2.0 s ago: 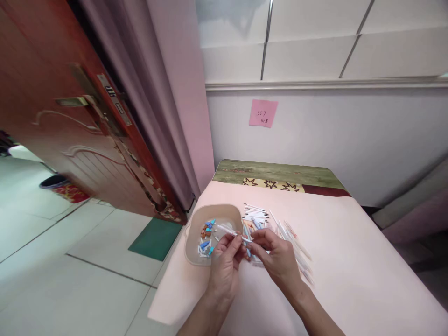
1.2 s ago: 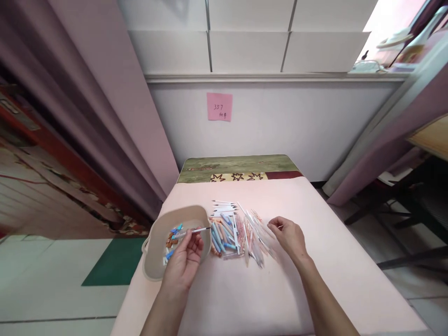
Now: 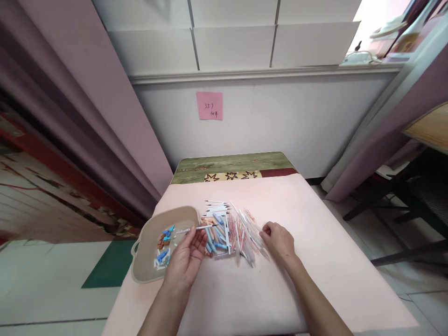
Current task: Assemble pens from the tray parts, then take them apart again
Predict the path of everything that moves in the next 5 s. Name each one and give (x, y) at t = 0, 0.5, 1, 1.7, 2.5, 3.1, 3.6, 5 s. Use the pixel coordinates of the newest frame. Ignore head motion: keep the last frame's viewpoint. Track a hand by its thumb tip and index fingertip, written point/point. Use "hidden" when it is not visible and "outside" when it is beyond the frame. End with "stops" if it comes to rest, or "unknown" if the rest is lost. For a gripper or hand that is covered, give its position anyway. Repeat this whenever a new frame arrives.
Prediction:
translucent pink pen: (193, 229) (200, 229) (199, 234) (216, 247) (219, 262) (223, 268) (222, 268) (291, 197)
clear lower pen barrel: hidden (237, 235) (235, 239) (232, 251) (235, 266) (237, 271) (233, 273) hidden
left hand: (195, 230)/(196, 226) (201, 228)/(201, 228) (202, 231)/(200, 233) (219, 247)/(218, 248) (224, 264)/(222, 262) (224, 266)/(222, 263) (223, 270)/(223, 266) (232, 272)/(232, 268)
right hand: (266, 233)/(265, 235) (245, 237)/(244, 235) (240, 242)/(239, 240) (241, 257)/(242, 250) (242, 274)/(242, 268) (236, 280)/(240, 263) (239, 277)/(240, 276) (295, 205)/(297, 207)

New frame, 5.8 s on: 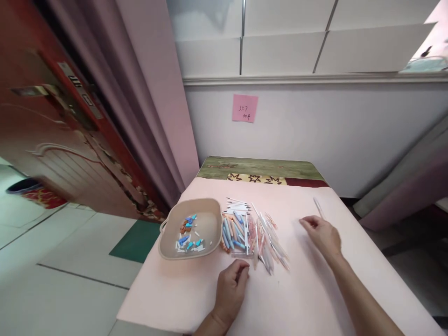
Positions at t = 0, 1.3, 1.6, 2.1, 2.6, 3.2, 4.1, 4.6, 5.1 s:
translucent pink pen: hidden hidden hidden (256, 225) (254, 231) (181, 226) (181, 224) (169, 225) (167, 226)
left hand: (249, 269)/(252, 274) (245, 268)/(247, 270) (246, 269)/(248, 272) (249, 268)/(249, 272) (247, 251)/(245, 246) (181, 227)/(183, 224) (188, 226)/(189, 219) (170, 225)/(171, 222) (168, 226)/(169, 223)
right hand: (304, 221)/(305, 223) (274, 232)/(272, 233) (267, 226)/(266, 226) (255, 223)/(258, 226) (256, 224)/(258, 232) (222, 231)/(220, 238) (196, 226)/(194, 230) (211, 233)/(209, 235) (195, 246)/(194, 243)

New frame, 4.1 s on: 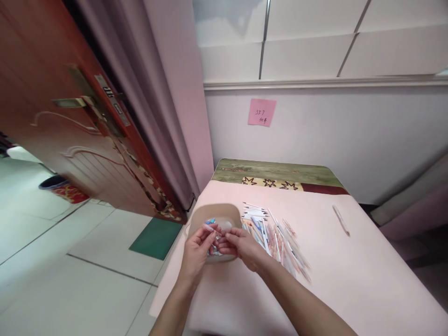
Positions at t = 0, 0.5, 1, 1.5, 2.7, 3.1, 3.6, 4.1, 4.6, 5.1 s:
translucent pink pen: (209, 230) (196, 229) (194, 231) (194, 230) (187, 228) (184, 229) (182, 230) (181, 230) (184, 230) (188, 231)
left hand: (217, 232)/(216, 225) (197, 230)/(198, 226) (195, 230)/(196, 228) (193, 230)/(195, 228) (190, 229)/(191, 226) (188, 231)/(189, 228) (185, 231)/(186, 228) (185, 231)/(186, 228) (187, 231)/(188, 228) (190, 231)/(192, 229)
right hand: (223, 232)/(220, 235) (233, 238)/(231, 239) (219, 250)/(217, 247) (229, 227)/(226, 228) (220, 239)/(215, 238) stops

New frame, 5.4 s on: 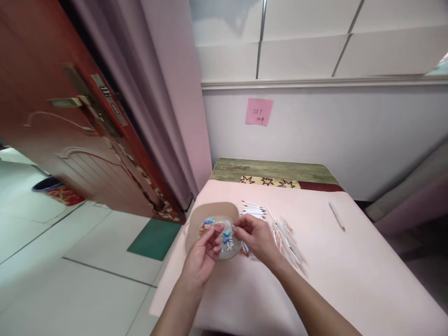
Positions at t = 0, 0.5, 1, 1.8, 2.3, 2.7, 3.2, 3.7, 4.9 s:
translucent pink pen: (214, 228) (268, 240) (286, 251) (257, 221) (257, 224) (260, 228) (262, 231) (268, 232) (275, 260)
left hand: (215, 227)/(218, 226) (271, 238)/(270, 239) (293, 250)/(292, 252) (258, 223)/(259, 222) (257, 225)/(259, 225) (259, 228)/(262, 229) (262, 230)/(264, 230) (268, 230)/(271, 230) (283, 261)/(286, 263)
right hand: (234, 229)/(233, 228) (285, 247)/(280, 246) (306, 258)/(302, 261) (314, 247)/(310, 250) (283, 240)/(283, 243) (284, 238)/(283, 239) (283, 234)/(281, 235) (287, 234)/(286, 233) (300, 275)/(295, 258)

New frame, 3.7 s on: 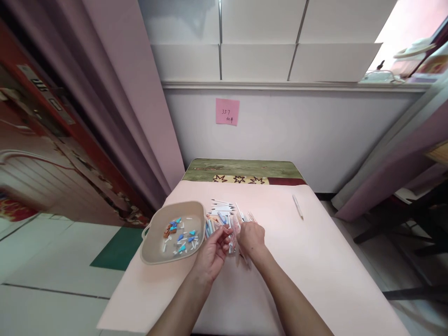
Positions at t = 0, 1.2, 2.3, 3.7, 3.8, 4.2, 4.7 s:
translucent pink pen: (223, 230) (229, 256) (216, 261) (223, 263) (224, 259) (220, 259) (219, 259)
white pen refill: hidden (245, 263) (231, 266) (237, 268) (237, 265) stops
clear lower pen barrel: hidden hidden (262, 255) (293, 261) (287, 267) (258, 277) (262, 276)
left hand: (223, 228)/(227, 227) (237, 257)/(239, 258) (219, 263)/(221, 261) (223, 265)/(224, 261) (224, 262)/(226, 259) stops
right hand: (246, 230)/(246, 229) (248, 267)/(246, 252) (269, 265)/(268, 263) (295, 268)/(298, 269) (290, 274)/(292, 271) (268, 287)/(266, 279) (270, 286)/(269, 278)

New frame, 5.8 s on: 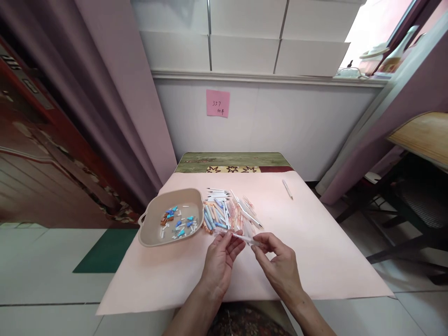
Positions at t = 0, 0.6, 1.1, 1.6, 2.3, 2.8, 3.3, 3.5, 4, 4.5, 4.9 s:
translucent pink pen: (231, 234) (236, 237) (237, 237) (237, 238) (241, 241) (241, 242) (242, 240) (250, 234) (283, 187) stops
left hand: (232, 233)/(232, 232) (235, 234)/(234, 234) (235, 233)/(233, 234) (236, 233)/(234, 235) (242, 237)/(243, 239) (243, 238)/(243, 241) (247, 238)/(247, 241) (246, 236)/(245, 235) (241, 242)/(240, 248) (193, 239)/(193, 227) (188, 232)/(188, 222)
right hand: (257, 247)/(255, 242) (255, 243)/(253, 248) (252, 246)/(255, 247) (251, 248)/(254, 247) (252, 249)/(255, 256) (249, 254)/(250, 256) (249, 253)/(248, 255) (260, 238)/(260, 243) (287, 193)/(289, 196) (273, 198)/(276, 205) (257, 216)/(260, 216)

